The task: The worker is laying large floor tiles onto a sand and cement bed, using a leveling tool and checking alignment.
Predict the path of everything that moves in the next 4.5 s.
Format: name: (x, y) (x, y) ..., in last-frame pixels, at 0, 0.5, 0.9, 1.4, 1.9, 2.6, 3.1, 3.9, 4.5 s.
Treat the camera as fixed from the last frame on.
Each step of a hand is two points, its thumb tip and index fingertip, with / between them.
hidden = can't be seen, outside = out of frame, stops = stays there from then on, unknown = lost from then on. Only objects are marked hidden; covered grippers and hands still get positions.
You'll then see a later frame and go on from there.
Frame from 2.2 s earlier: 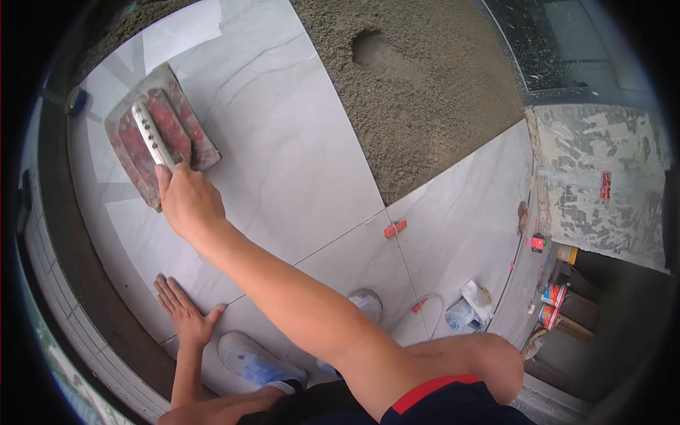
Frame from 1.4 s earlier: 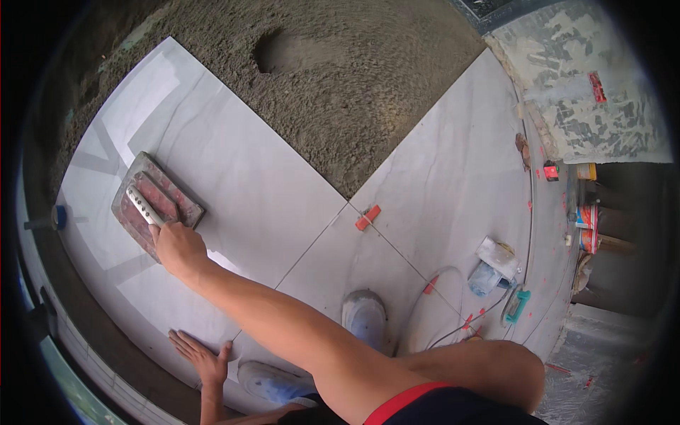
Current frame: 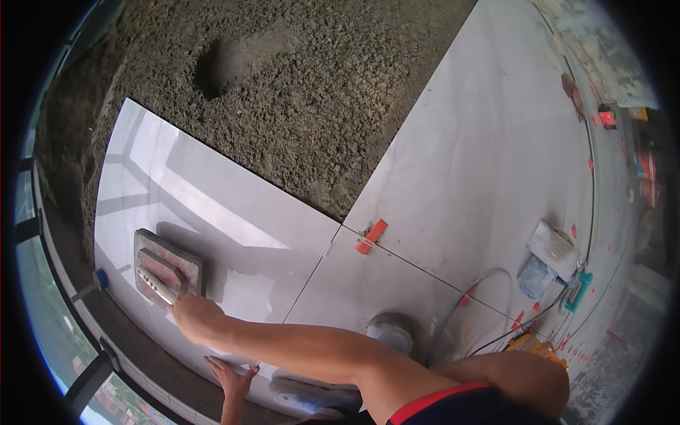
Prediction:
red rubber tile beater with white handle: (167, 275) (152, 247) (180, 256) (111, 177) (113, 265) (152, 285) (60, 142) (171, 267) (195, 249)
left hand: (257, 370)/(211, 355) (261, 360)/(216, 350) (225, 328)/(194, 329) (193, 316)/(168, 319) (193, 325)/(171, 330) (189, 324)/(170, 330) (207, 323)/(189, 325) (199, 323)/(182, 329) (146, 280)/(133, 288)
right hand: (170, 310)/(185, 309) (154, 273)/(165, 277) (197, 272)/(220, 278) (139, 219)/(164, 231) (119, 265)/(142, 278) (164, 291)/(187, 296) (63, 151)/(101, 155) (183, 273)/(208, 277) (215, 273)/(237, 279)

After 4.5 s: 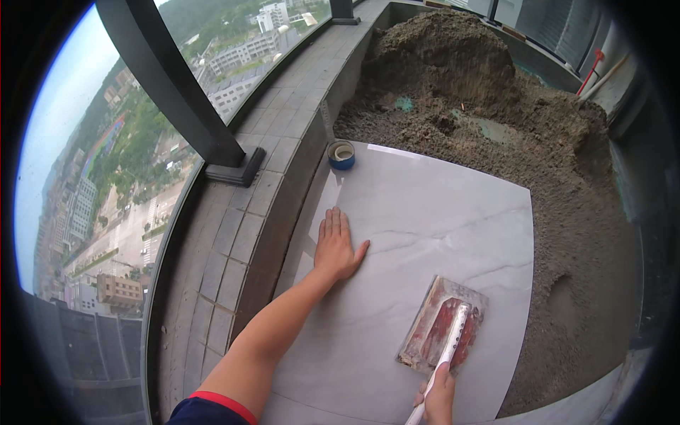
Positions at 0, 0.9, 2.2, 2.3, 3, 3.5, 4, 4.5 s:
red rubber tile beater with white handle: (446, 328) (413, 254) (398, 253) (392, 250) (415, 290) (410, 280) (472, 185) (450, 159)
blue tape roll with steel ruler: (341, 155) (341, 155) (498, 187) (498, 187) (462, 168) (354, 158) stops
left hand: (365, 243)/(341, 214) (350, 216)/(337, 189) (496, 215)/(498, 203) (495, 214)/(497, 204) (462, 196)/(467, 179) (353, 187)/(360, 166) (340, 250)/(328, 222) unknown
right hand: (445, 362)/(431, 373) (417, 274)/(413, 298) (386, 316)/(385, 329) (386, 313)/(385, 328) (393, 311)/(393, 329) (406, 308)/(403, 327) (480, 237)/(465, 265) (460, 191)/(451, 230)

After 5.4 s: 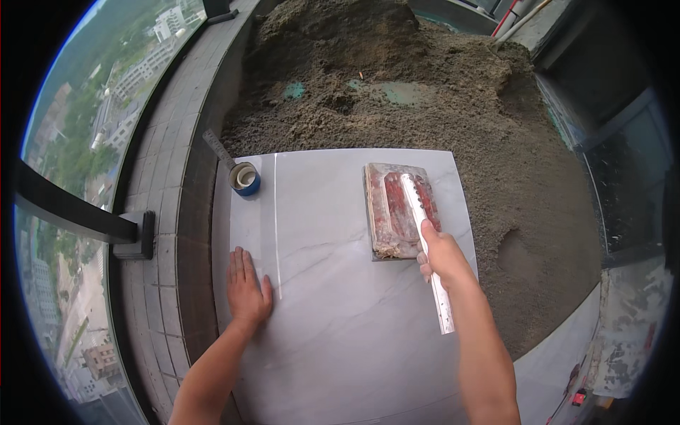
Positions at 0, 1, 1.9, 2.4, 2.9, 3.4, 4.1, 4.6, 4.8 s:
red rubber tile beater with white handle: (405, 214) (345, 229) (368, 346) (378, 361) (313, 375) (363, 332) (364, 335) (356, 336) (384, 329)
left hand: (264, 279)/(244, 253) (270, 275)/(249, 250) (321, 408)/(298, 386) outside/(292, 417) outside/(294, 414) outside/(293, 417) outside/(250, 417) (332, 414)/(309, 377) (325, 413)/(303, 377)
right hand: (429, 217)/(417, 250) (352, 244)/(362, 270) (383, 371)/(384, 384) (409, 402)/(411, 408) (340, 397)/(355, 402) (378, 356)/(385, 368) (378, 359)/(381, 372) (363, 362)/(359, 369) (400, 368)/(388, 372)

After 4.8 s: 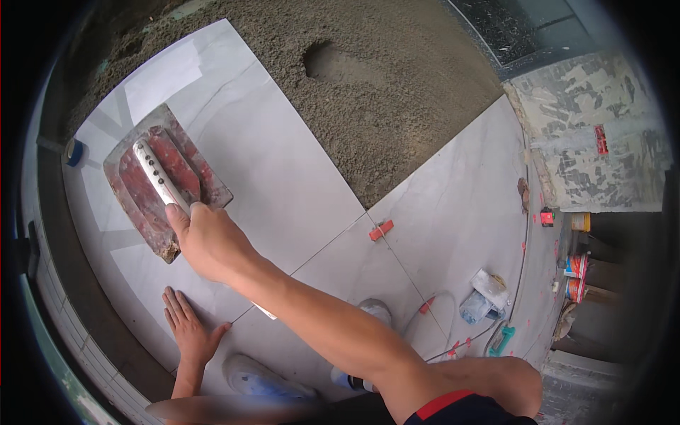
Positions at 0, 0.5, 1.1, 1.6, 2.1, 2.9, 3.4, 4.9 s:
red rubber tile beater with white handle: (166, 183) (189, 207) (182, 217) (182, 217) (182, 217) (193, 199) outside (175, 139)
left hand: (225, 327)/(174, 293) (222, 330)/(172, 291) (177, 331)/(148, 282) (195, 346)/(157, 303) unknown
right hand: (173, 205)/(196, 227) (194, 229)/(210, 248) (407, 218)/(416, 220) (361, 218)/(366, 225) (368, 199)/(373, 211) (213, 222)/(232, 236) (290, 32)/(276, 75) (177, 155)/(190, 175)

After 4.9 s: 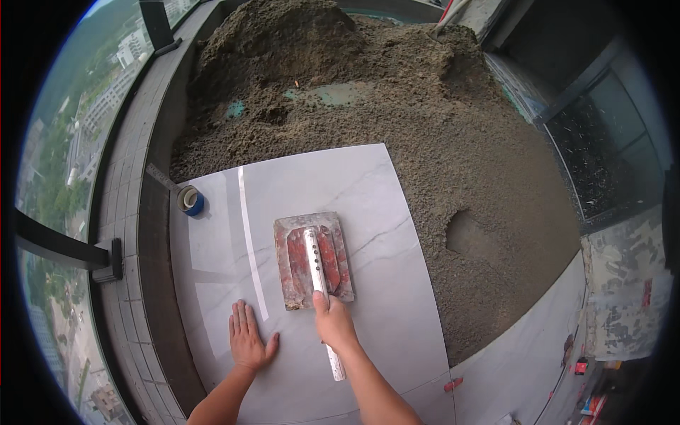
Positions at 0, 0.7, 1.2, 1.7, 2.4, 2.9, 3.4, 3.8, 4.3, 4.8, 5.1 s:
red rubber tile beater with white handle: (314, 262) (326, 255) (369, 296) (373, 322) (476, 255) (464, 255) (460, 254) (492, 259) (461, 259) (462, 382) (435, 421)
right hand: (321, 291)/(323, 305) (330, 282)/(330, 297) (370, 353)/(359, 357) (395, 332)/(397, 362) (466, 286)/(457, 293) (459, 278)/(450, 288) (451, 275)/(440, 284) (478, 272)/(465, 278) (451, 285)/(446, 290) outside outside

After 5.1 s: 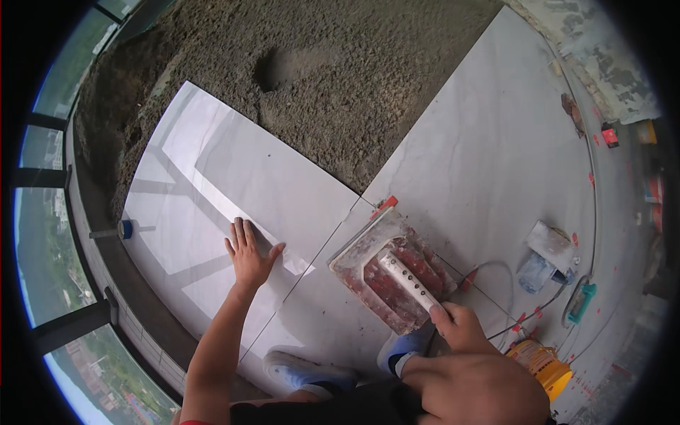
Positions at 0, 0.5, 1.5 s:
red rubber tile beater with white handle: (394, 272) (501, 169) (498, 171)
left hand: (285, 248)/(246, 221) (336, 206)/(324, 201) (334, 220)/(330, 220)
right hand: (429, 312)/(437, 323) (511, 188)/(507, 208) (497, 214)/(496, 230)

